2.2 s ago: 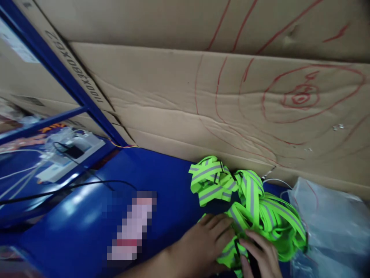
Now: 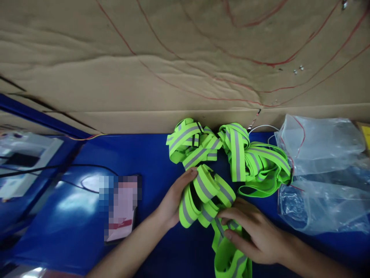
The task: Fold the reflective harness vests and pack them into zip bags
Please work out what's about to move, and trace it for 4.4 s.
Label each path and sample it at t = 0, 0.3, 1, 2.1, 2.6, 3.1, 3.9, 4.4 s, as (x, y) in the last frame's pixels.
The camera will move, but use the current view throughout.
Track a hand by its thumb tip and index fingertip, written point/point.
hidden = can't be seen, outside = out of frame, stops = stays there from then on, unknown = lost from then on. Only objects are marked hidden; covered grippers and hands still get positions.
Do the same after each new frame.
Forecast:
neon green reflective harness vest: (215, 215) (217, 218) (218, 218) (221, 227) (219, 236) (225, 257) (222, 236) (220, 236)
left hand: (199, 171)/(202, 172) (203, 175)/(205, 176) (205, 177)/(206, 178) (209, 181)/(210, 183) (208, 184)/(215, 186) (167, 214)/(214, 176) (206, 193)/(209, 184) (201, 185)/(210, 178)

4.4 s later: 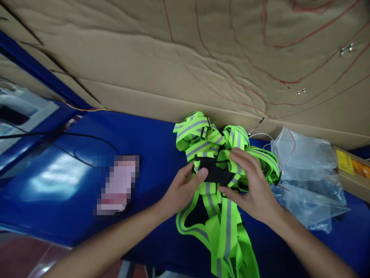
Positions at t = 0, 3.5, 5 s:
neon green reflective harness vest: (219, 212) (259, 229) (239, 204)
left hand: (210, 167)/(214, 166) (154, 181)/(147, 178) (165, 217)/(170, 217)
right hand: (220, 186)/(230, 154) outside (265, 183)/(261, 176)

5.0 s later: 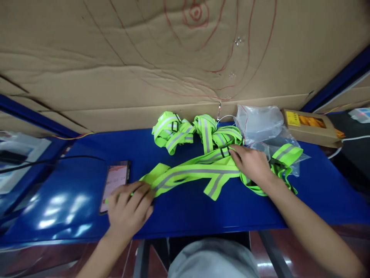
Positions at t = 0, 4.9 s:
neon green reflective harness vest: (211, 171) (202, 180)
left hand: (152, 194)/(156, 193) (134, 155)/(130, 150)
right hand: (231, 151)/(230, 148) (287, 193)/(277, 174)

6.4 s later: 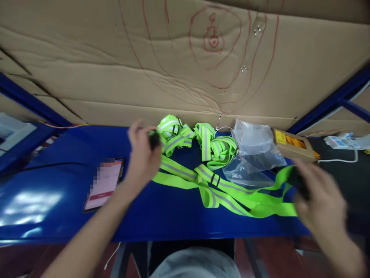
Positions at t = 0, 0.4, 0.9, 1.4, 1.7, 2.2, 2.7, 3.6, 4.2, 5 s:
neon green reflective harness vest: (219, 187) (214, 186) (214, 190) (215, 192) (221, 190) (207, 177) (199, 179) (191, 183) (177, 177) (179, 177)
left hand: (162, 144)/(158, 130) (200, 168)/(207, 154) (198, 166)/(206, 155) (204, 175)/(213, 156) (213, 183)/(217, 153) (198, 149)/(195, 148) (192, 160)/(200, 157) (198, 164)/(198, 153) (172, 166)/(193, 163) (181, 166)/(193, 163)

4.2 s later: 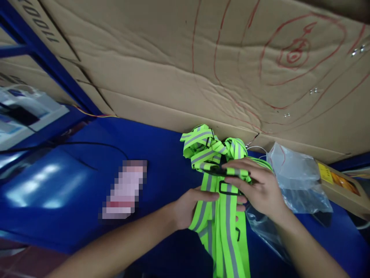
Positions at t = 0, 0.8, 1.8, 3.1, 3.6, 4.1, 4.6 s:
neon green reflective harness vest: (223, 212) (219, 208) (217, 205) (220, 200) (212, 206) (219, 204) (238, 174)
left hand: (221, 198)/(239, 195) (226, 196)/(232, 190) (224, 195)/(239, 195) (231, 212)/(233, 207) (220, 181)/(227, 184) (224, 194)/(227, 186) (222, 182)/(220, 169)
right hand: (230, 177)/(223, 171) (221, 186)/(213, 170) (222, 199)/(216, 178) (237, 177)/(238, 161) (231, 199)/(213, 184) (218, 187)/(219, 173) (245, 161)/(248, 156)

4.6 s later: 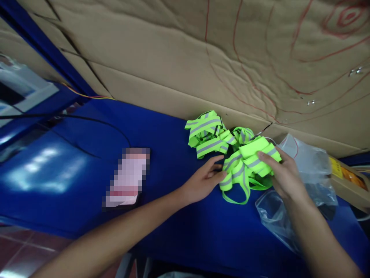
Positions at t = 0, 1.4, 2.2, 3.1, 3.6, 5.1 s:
neon green reflective harness vest: (247, 166) (259, 174) (251, 215) (245, 213) (239, 211) (231, 198)
left hand: (231, 175)/(228, 161) (230, 199)/(236, 158) (256, 237)/(255, 195) (248, 242)/(249, 221) (248, 224)/(246, 199) (235, 190)/(238, 192)
right hand: (258, 153)/(260, 147) (282, 168)/(279, 162) (263, 210)/(262, 187) (258, 183)/(249, 177) (247, 206)/(246, 190) (236, 215)/(218, 211)

